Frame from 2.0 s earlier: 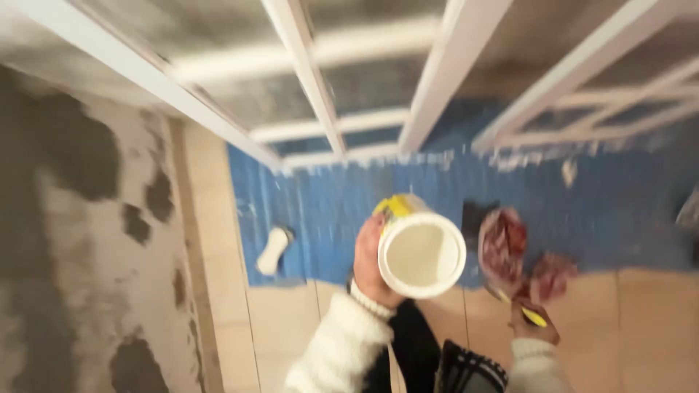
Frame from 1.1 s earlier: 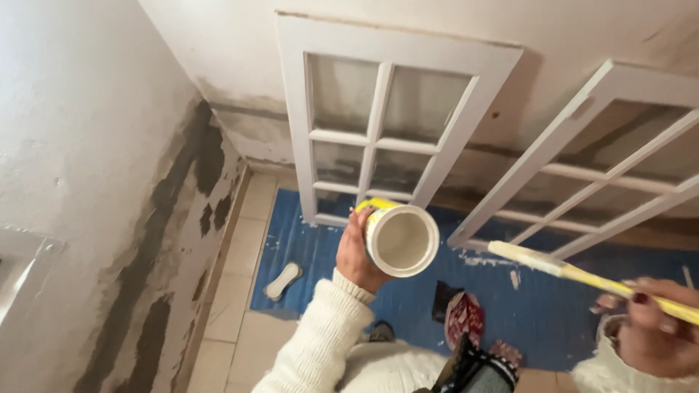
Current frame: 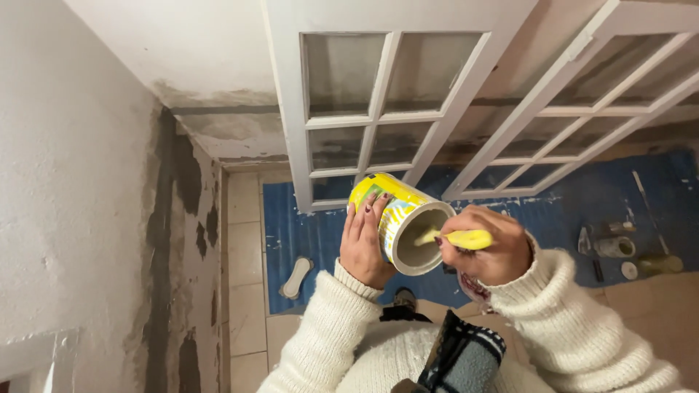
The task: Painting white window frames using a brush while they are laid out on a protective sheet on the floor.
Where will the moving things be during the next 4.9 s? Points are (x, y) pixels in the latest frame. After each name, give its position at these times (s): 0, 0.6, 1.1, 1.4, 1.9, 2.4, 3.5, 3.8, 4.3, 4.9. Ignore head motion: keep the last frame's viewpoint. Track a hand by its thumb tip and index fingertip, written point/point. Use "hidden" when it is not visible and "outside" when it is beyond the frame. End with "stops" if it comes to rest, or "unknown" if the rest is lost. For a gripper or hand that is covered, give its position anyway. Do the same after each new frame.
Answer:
yellow paint can: (405, 224) (402, 225) (398, 223) (400, 221) (405, 219) (410, 223) (424, 212) (439, 212) (438, 210) (425, 209)
yellow-handled paintbrush: (453, 237) (452, 237) (462, 228) (444, 234) (468, 219) (497, 209) (554, 221) (556, 220) (591, 218) (578, 205)
left hand: (411, 238)/(381, 198) (412, 243)/(376, 201) (412, 236)/(363, 201) (413, 236)/(361, 203) (419, 236)/(372, 198) (426, 241)/(368, 201) (438, 243)/(370, 183) (455, 237)/(375, 185) (452, 229)/(378, 184) (442, 230)/(366, 186)
right hand: (439, 239)/(448, 234) (441, 242)/(447, 234) (460, 234)/(463, 219) (433, 237)/(443, 224) (468, 217)/(477, 210) (535, 191)/(528, 199) (611, 204)/(589, 219) (615, 202)/(596, 213) (667, 198)/(637, 219) (657, 185)/(624, 207)

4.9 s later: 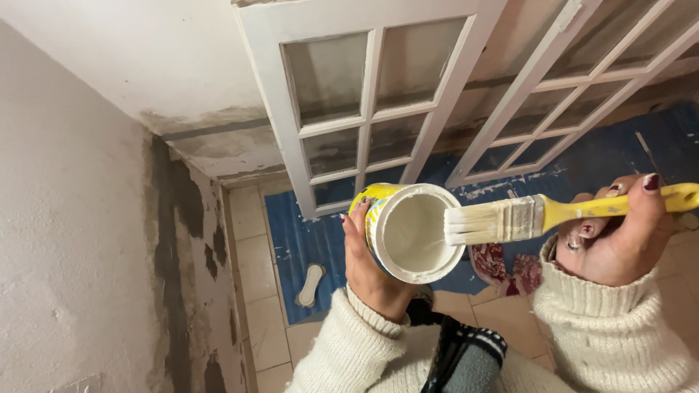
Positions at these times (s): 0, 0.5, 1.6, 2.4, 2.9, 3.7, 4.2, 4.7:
yellow paint can: (410, 233) (401, 228) (414, 215) (427, 171) (429, 179) (425, 172) (399, 176) (405, 170)
yellow-handled paintbrush: (568, 212) (538, 236) (533, 200) (471, 163) (466, 171) (500, 155) (496, 150) (536, 140)
left hand: (432, 248)/(343, 220) (429, 243)/(330, 220) (430, 224)/(352, 204) (438, 185)/(381, 165) (440, 193)/(399, 158) (438, 188)/(383, 164) (422, 195)/(356, 163) (433, 194)/(347, 154)
right hand: (648, 187)/(616, 211) (585, 228)/(580, 224) (583, 181)/(574, 190) (463, 171)/(467, 161) (467, 177)/(468, 164) (517, 157)/(521, 142) (515, 143)/(520, 137) (571, 132)/(564, 121)

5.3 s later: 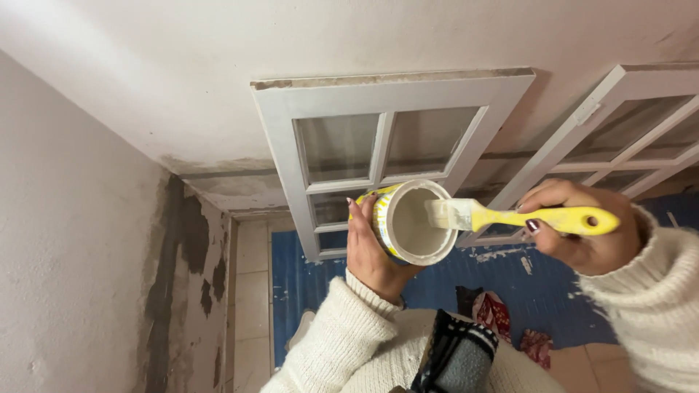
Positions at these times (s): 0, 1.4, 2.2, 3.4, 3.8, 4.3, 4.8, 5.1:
yellow paint can: (407, 222) (401, 203) (265, 243) (236, 262) (238, 260) (234, 258) (236, 259) (240, 262)
yellow-handled paintbrush: (513, 218) (472, 174) (362, 150) (369, 160) (364, 160) (264, 153) (293, 156) (381, 157)
left hand: (432, 250)/(348, 201) (422, 236)/(341, 194) (293, 262)/(220, 239) (256, 278)/(191, 249) (257, 278)/(196, 248) (258, 278)/(187, 246) (258, 278)/(192, 247) (261, 280)/(198, 249)
right hand: (537, 232)/(530, 210) (509, 148)/(498, 162) (386, 163)/(384, 154) (367, 182)/(380, 171) (364, 183)/(373, 175) (283, 172)/(285, 166) (306, 176)/(315, 164) (372, 179)/(383, 169)

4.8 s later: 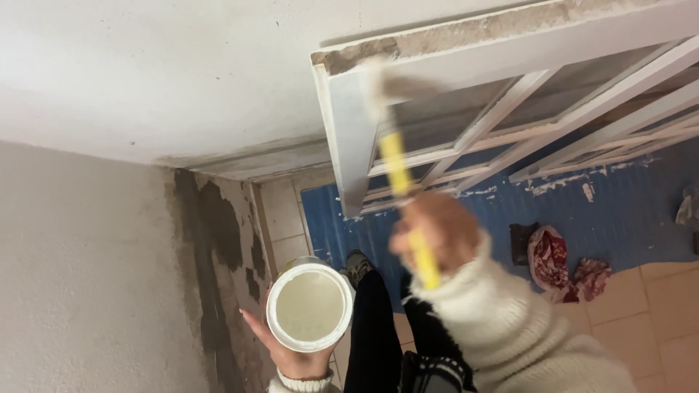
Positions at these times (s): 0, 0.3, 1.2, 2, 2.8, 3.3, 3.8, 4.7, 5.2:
yellow paint can: (309, 305) (313, 305) (307, 305) (313, 302) (317, 305) (314, 306) (327, 302) (382, 354) outside
yellow-handled paintbrush: (399, 175) (535, 144) (556, 143) (406, 179) (411, 188) (576, 143) (603, 126) (671, 216) outside
left hand: (343, 321)/(247, 306) (346, 321)/(254, 302) (300, 320)/(268, 287) (345, 318)/(251, 303) (350, 319)/(253, 306) (334, 321)/(267, 287) (355, 329)/(269, 294) (422, 367)/(305, 344) outside
right hand: (432, 210)/(445, 188) (527, 186)/(536, 163) (546, 185)/(552, 165) (416, 219)/(419, 203) (432, 226)/(438, 211) (591, 180)/(607, 156) (633, 182)/(639, 149) outside outside

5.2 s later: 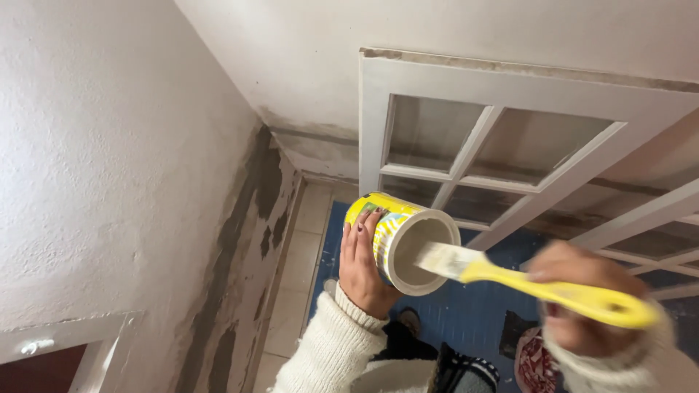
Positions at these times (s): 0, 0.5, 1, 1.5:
yellow paint can: (404, 243) (394, 242) (387, 230) (403, 226)
yellow-handled paintbrush: (524, 283) (443, 255) (456, 222) (462, 219)
left hand: (425, 266)/(363, 220) (411, 263)/(367, 212) (407, 256)/(341, 207) (411, 252)/(364, 207)
right hand: (547, 299)/(540, 272) (444, 261)/(443, 250) (465, 223)/(463, 216) (493, 208)/(485, 208)

